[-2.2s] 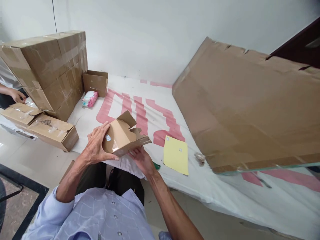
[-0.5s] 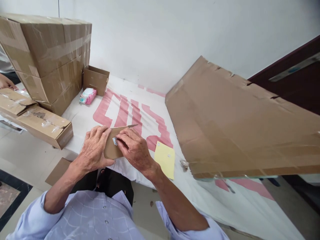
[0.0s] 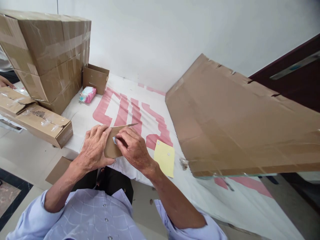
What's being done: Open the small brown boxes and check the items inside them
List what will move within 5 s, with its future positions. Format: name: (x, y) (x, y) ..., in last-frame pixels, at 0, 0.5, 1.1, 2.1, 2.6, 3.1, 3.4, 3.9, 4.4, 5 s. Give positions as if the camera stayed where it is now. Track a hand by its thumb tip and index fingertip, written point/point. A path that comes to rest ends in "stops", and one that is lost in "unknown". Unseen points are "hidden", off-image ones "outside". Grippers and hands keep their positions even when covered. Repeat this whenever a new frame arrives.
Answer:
small brown cardboard box: (113, 142) (114, 142) (114, 143) (113, 142) (116, 140) (109, 122) stops
small white label sticker: (114, 140) (116, 141) (116, 141) (117, 143) (127, 138) (128, 132) (127, 131) (128, 135) (129, 137) (130, 141)
left hand: (111, 157)/(114, 131) (111, 158)/(114, 131) (111, 158)/(115, 132) (110, 158)/(114, 132) (111, 158)/(115, 132) (132, 138)/(128, 138) (130, 135)/(127, 138) (130, 137)/(125, 139) (133, 142)/(128, 143) (128, 143)/(126, 145)
right hand: (118, 137)/(114, 142) (119, 137)/(116, 141) (119, 137)/(117, 142) (122, 140)/(122, 146) (129, 135)/(129, 139) (130, 130)/(129, 135) (129, 130)/(128, 134) (134, 134)/(132, 137) (132, 136)/(130, 136) (136, 140)/(135, 144)

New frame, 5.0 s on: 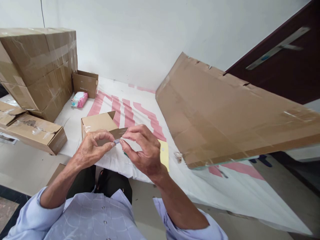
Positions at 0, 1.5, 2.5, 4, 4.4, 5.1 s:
small white label sticker: (117, 141) (123, 142) (168, 148) (157, 138) (162, 140) (161, 140)
left hand: (116, 143)/(114, 146) (116, 144)/(118, 149) (131, 150)/(127, 154) (136, 152)/(134, 156) (141, 150)/(138, 153) (151, 157)/(154, 159)
right hand: (122, 140)/(121, 144) (120, 145)/(123, 153) (167, 151)/(167, 151) (159, 139)/(157, 141) (162, 141)/(159, 142) (160, 143)/(158, 141)

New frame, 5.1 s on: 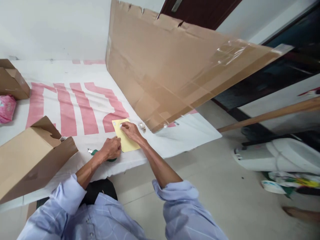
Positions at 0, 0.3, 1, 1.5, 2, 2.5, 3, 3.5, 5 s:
small white label sticker: (122, 125) hidden hidden hidden hidden hidden (126, 144) (126, 141) hidden
yellow backing sheet: (126, 137) (129, 142) (129, 144) (129, 144) (129, 145) (129, 142) (127, 134) (127, 134) (132, 143)
left hand: (117, 150)/(121, 152) (123, 159)/(126, 161) (125, 159)/(127, 160) (126, 159)/(127, 160) (126, 159)/(128, 160) (126, 157)/(127, 158) (126, 144)/(124, 145) (127, 140)/(126, 143) (122, 152)/(123, 153)
right hand: (122, 128)/(120, 127) (124, 129)/(121, 129) (120, 130)/(120, 133) (123, 129)/(122, 130) (120, 131)/(120, 135) (123, 127)/(123, 130) (126, 141)/(124, 141) (128, 141)/(129, 143) unknown

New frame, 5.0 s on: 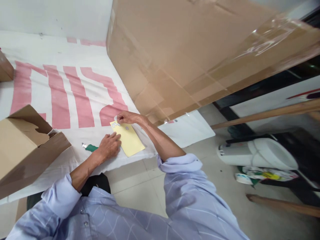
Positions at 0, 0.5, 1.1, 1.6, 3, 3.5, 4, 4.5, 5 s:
small brown cardboard box: (27, 150) (27, 150) (27, 150) (27, 150) (53, 182) (62, 186) (47, 161) outside outside
small white label sticker: hidden (116, 119) (115, 119) (115, 119) (114, 129) stops
left hand: (117, 148)/(118, 148) (117, 148)/(118, 148) (118, 148)/(119, 147) (112, 168)/(116, 160) (42, 196)/outside (34, 214)/(36, 185) (2, 199)/(28, 171) outside outside

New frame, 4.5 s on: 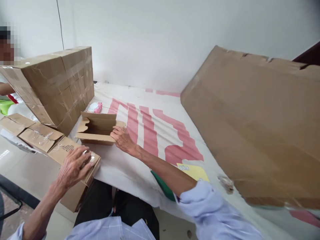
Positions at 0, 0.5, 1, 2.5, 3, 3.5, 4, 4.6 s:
small brown cardboard box: (99, 129) (98, 108) (99, 101) stops
small brown cardboard box: (74, 159) (78, 160) (78, 160) (117, 162) (114, 162) (115, 162) (119, 160) (117, 160)
green utility knife: (163, 186) (163, 186) (163, 186) (144, 158) (118, 158) (113, 154) (161, 151) (151, 157)
left hand: (91, 161)/(91, 156) (92, 159)/(94, 154) (83, 160)/(84, 153) (101, 164)/(95, 157) (102, 169)/(97, 154) (102, 169)/(98, 155) (105, 169)/(100, 153) (104, 169)/(99, 152)
right hand: (117, 138)/(111, 138) (110, 113)/(107, 112) (108, 117)/(109, 109) (143, 162)/(143, 158) (121, 161)/(113, 158) (116, 155)/(116, 154) (159, 153)/(153, 151) (152, 160)/(144, 153)

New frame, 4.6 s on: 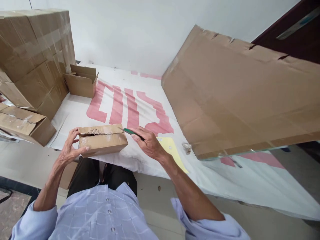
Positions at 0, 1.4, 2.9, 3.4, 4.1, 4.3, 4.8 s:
green utility knife: (131, 132) hidden (139, 151) (139, 151) (139, 151) (139, 151) hidden
left hand: (89, 147)/(84, 133) (82, 134)/(82, 126) (75, 140)/(73, 134) (80, 135)/(82, 124) (83, 135)/(84, 126) (83, 135)/(84, 127) (83, 137)/(84, 129)
right hand: (132, 134)/(125, 130) (119, 144)/(116, 145) (115, 130)/(116, 130) (120, 120)/(117, 115) (120, 113)/(121, 117) (115, 120)/(114, 124) (115, 152)/(113, 151)

